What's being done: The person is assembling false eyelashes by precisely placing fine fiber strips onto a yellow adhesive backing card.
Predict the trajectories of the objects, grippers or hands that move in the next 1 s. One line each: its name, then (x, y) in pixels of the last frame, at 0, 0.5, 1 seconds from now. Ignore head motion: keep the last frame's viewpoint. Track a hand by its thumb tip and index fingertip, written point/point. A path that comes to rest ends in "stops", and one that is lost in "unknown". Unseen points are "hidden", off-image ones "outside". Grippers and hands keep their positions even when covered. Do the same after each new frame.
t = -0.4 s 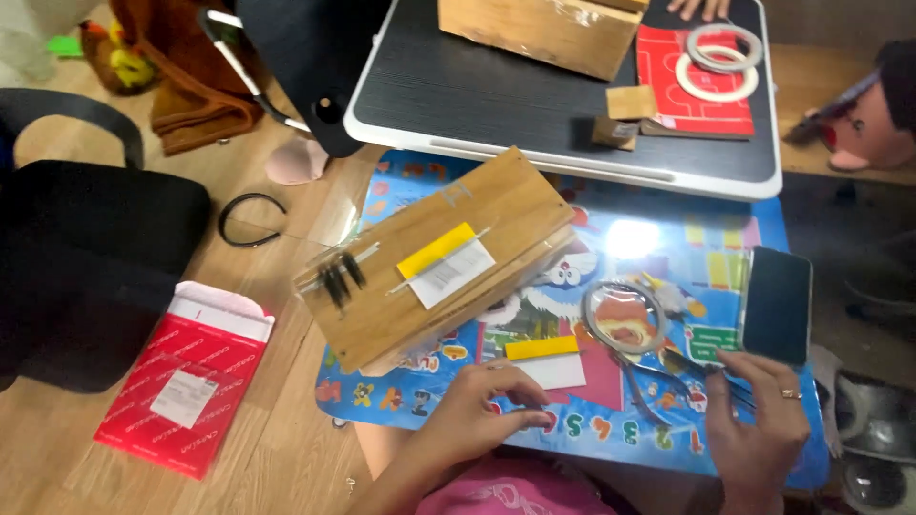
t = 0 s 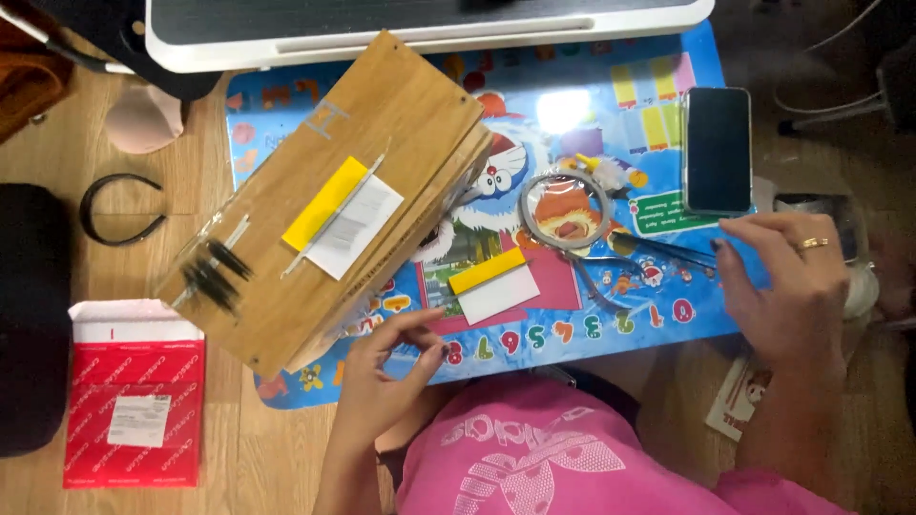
left hand: (440, 344)/(445, 315) (439, 405)/(451, 367) (495, 337)/(455, 280)
right hand: (729, 232)/(725, 223) (688, 208)/(687, 208) (724, 191)/(711, 195)

